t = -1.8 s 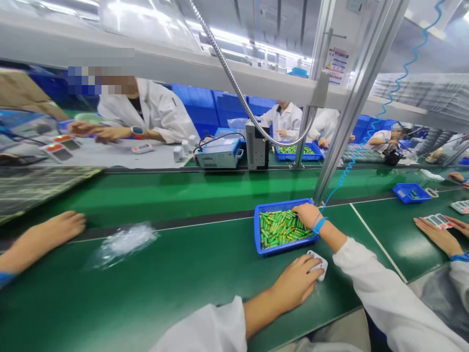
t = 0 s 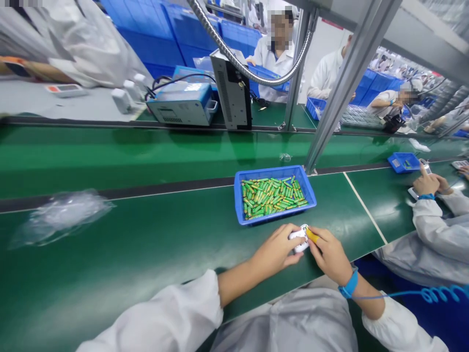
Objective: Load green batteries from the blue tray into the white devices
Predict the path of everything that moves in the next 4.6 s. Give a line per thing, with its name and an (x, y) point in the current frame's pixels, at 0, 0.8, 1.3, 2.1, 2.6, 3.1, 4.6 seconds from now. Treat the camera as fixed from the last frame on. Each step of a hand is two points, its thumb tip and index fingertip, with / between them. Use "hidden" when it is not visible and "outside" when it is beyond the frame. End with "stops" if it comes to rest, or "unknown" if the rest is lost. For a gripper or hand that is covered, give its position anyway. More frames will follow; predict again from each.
white square device: (300, 239) (305, 236) (303, 237) (302, 237) (300, 238) (301, 238) (356, 203)
green battery: (307, 236) (309, 232) (309, 233) (308, 232) (305, 233) (305, 231) (361, 206)
green battery: hidden (272, 196) (284, 200) (310, 234) (308, 236) (308, 234) (363, 208)
right hand: (309, 240)/(301, 233) (278, 200)/(273, 200) (284, 202)/(279, 196) (312, 234)/(311, 229) (313, 243)/(305, 237) (312, 244)/(305, 238) (353, 204)/(362, 198)

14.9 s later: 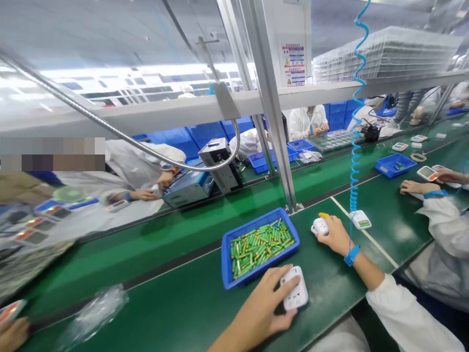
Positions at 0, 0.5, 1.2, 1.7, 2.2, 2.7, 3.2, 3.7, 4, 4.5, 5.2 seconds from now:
white square device: (295, 288) (310, 292) (321, 291) (317, 285) (302, 278) (307, 288) (301, 292) (301, 290) (301, 289) (299, 290) (304, 289)
white square device: (317, 230) (318, 261) (307, 265) (300, 265) (312, 268) (311, 263) stops
white square device: (321, 226) (330, 264) (347, 270) (345, 274) (329, 258) (325, 251) stops
green battery: hidden hidden hidden hidden hidden (266, 250) (261, 246) (308, 278) (304, 284) (302, 287) (311, 284)
left hand: (283, 312)/(298, 280) (310, 316)/(313, 281) (322, 317)/(320, 275) (318, 310)/(324, 277) (313, 294)/(311, 261) (306, 310)/(307, 279) (300, 312)/(302, 284) (297, 312)/(298, 281) (298, 309)/(297, 278) (296, 307)/(297, 278) (304, 313)/(300, 278)
right hand: (318, 232)/(318, 215) (326, 275)/(326, 250) (349, 286)/(339, 255) (350, 287)/(341, 260) (337, 273)/(328, 253) (269, 255)/(262, 254) (261, 248)/(252, 249) (305, 280)/(305, 275) (303, 279)/(301, 277) (300, 298)/(295, 293) (261, 253)/(261, 257)

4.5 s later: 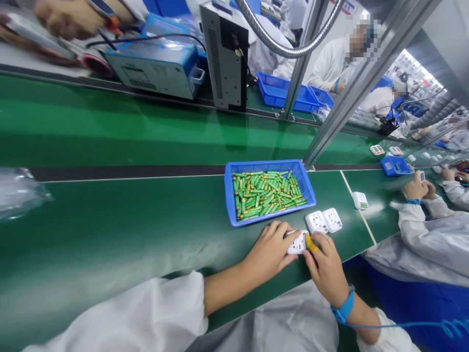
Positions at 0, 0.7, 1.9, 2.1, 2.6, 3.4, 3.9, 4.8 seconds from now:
white square device: (298, 242) (300, 243) (297, 243) (298, 243) (298, 243) (298, 249) (298, 254) (298, 254)
green battery: (306, 242) (307, 241) (304, 238) (304, 239) (304, 237) (302, 247) (300, 254) (300, 254)
green battery: hidden (275, 197) (306, 243) (306, 242) (306, 241) (304, 249) (303, 254) (303, 254)
green battery: hidden hidden hidden hidden hidden (289, 188) (325, 227) (321, 227)
left hand: (292, 255)/(301, 233) (297, 260)/(302, 233) (290, 255)/(299, 234) (290, 256)/(300, 234) (290, 256)/(300, 235) (307, 248)/(324, 232) (307, 236)/(318, 227) (308, 238)/(316, 226)
right hand: (307, 251)/(302, 246) (273, 200)/(274, 204) (308, 250)/(304, 245) (306, 249)/(304, 247) (310, 253)/(303, 248) (289, 191)/(288, 190) (327, 226)/(327, 226) (317, 216)/(311, 208)

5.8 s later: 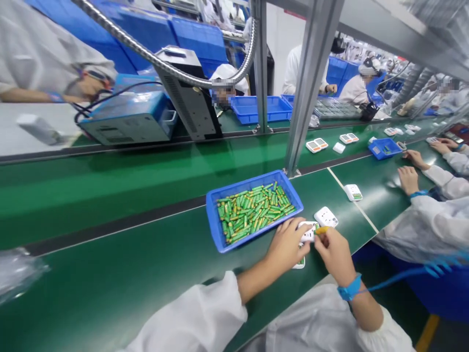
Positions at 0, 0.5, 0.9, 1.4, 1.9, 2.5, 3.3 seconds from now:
green battery: hidden hidden hidden hidden hidden (254, 201) (338, 216)
left hand: (306, 243)/(313, 229) (304, 243)/(312, 229) (303, 241)/(311, 228) (303, 241)/(312, 228) (304, 243)/(311, 229) (306, 245)/(309, 232) (318, 228)/(329, 221)
right hand: (317, 236)/(317, 238) (318, 239)/(310, 231) (320, 238)/(312, 229) (319, 239)/(311, 234) (268, 198)/(264, 198) (261, 208)/(256, 205) (340, 210)/(338, 219)

